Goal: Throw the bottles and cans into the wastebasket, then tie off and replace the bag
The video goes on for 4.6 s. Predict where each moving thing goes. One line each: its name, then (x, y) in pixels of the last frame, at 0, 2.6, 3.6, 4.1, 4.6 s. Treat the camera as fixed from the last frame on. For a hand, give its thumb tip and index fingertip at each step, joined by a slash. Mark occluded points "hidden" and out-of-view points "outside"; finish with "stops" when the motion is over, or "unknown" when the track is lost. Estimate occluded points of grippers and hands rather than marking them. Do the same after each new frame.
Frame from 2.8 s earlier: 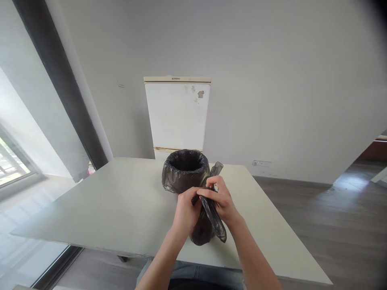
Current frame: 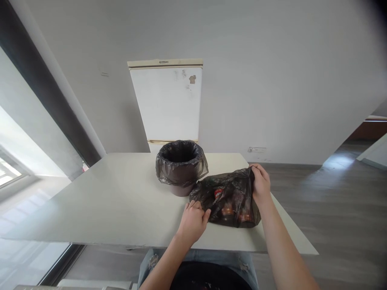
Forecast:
orange drink can: hidden (129, 187) (133, 181) stops
left hand: (208, 211)/(204, 220) (137, 187)/(123, 184) (141, 186)/(127, 182) (139, 186)/(128, 183) (134, 184)/(124, 188)
right hand: (251, 167)/(249, 170) (256, 186)/(254, 193) unknown

